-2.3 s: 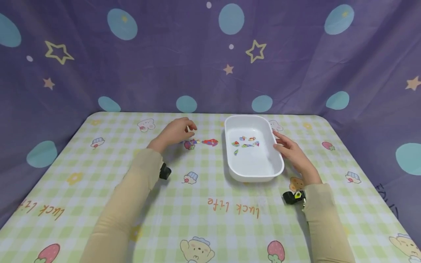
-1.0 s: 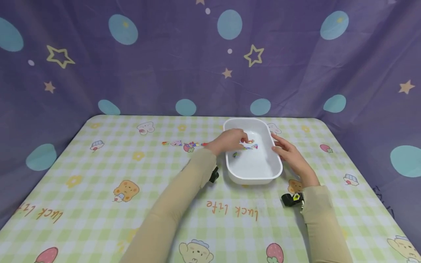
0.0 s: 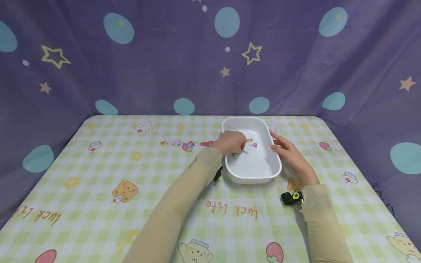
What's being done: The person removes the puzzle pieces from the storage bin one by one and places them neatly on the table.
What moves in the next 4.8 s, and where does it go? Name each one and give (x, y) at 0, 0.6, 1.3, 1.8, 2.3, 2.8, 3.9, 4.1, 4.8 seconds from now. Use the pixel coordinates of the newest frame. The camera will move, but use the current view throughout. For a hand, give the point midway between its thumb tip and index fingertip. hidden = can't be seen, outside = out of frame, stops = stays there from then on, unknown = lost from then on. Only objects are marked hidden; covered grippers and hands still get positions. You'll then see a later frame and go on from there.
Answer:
long blue and yellow puzzle piece: (245, 152) (244, 152) (247, 148) (245, 144) (234, 139) (223, 135) (210, 151) stops
left hand: (235, 150) (234, 150) (239, 146) (240, 145) (229, 140) (215, 136) (204, 151) (203, 152) (210, 141)

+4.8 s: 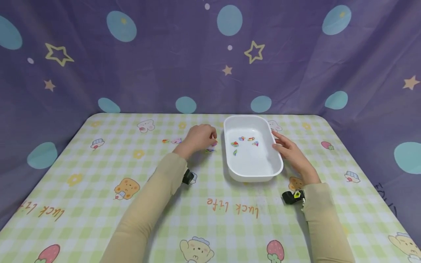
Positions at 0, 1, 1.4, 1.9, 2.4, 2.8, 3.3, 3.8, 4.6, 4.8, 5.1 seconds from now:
red and orange puzzle piece: (235, 144) hidden hidden hidden hidden (245, 142) (246, 138) (240, 136) (210, 133) (202, 132) (190, 130)
left hand: (211, 140) (236, 142) (232, 143) (231, 144) (235, 148) (241, 144) (242, 141) (235, 137) (207, 135) (199, 134) (186, 131)

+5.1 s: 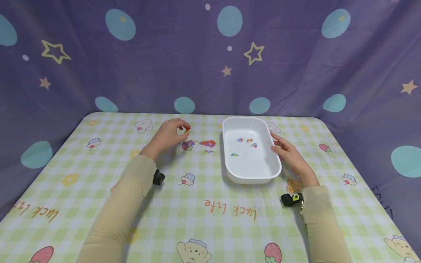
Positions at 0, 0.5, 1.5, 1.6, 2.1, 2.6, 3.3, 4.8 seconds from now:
red and orange puzzle piece: (188, 131) (169, 131) (152, 138) (153, 138) (153, 139) hidden hidden (155, 140)
left hand: (185, 131) (167, 132) (151, 140) (151, 140) (151, 140) (163, 134) (196, 128) (236, 150)

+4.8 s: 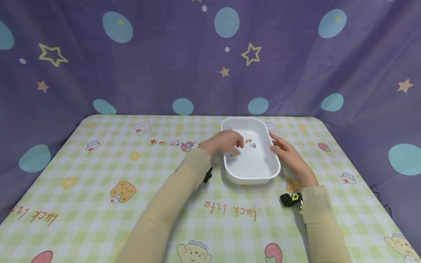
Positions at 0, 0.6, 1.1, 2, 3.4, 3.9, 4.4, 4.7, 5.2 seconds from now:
small green puzzle piece: (234, 155) hidden hidden hidden (195, 147) (192, 152) (192, 153) hidden hidden
left hand: (235, 151) (229, 154) (228, 154) (233, 146) (191, 147) (188, 151) (188, 152) (195, 146) (212, 136)

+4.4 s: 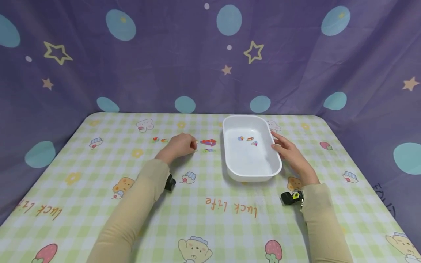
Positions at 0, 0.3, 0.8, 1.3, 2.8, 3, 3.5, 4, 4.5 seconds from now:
left hand: (190, 149) (196, 143) (214, 134) (231, 134) (251, 147) (250, 150) (247, 152) (247, 152) (247, 147)

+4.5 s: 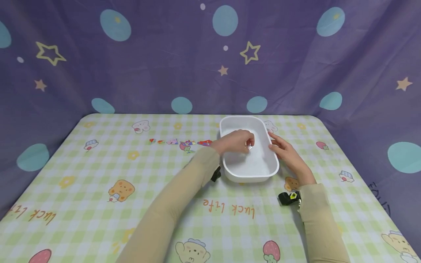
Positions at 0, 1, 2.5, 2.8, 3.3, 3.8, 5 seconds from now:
purple triangular puzzle piece: (250, 144) (221, 138) (179, 150) stops
left hand: (244, 148) (217, 140) (176, 151) (176, 152) (186, 143) (210, 137) (239, 140)

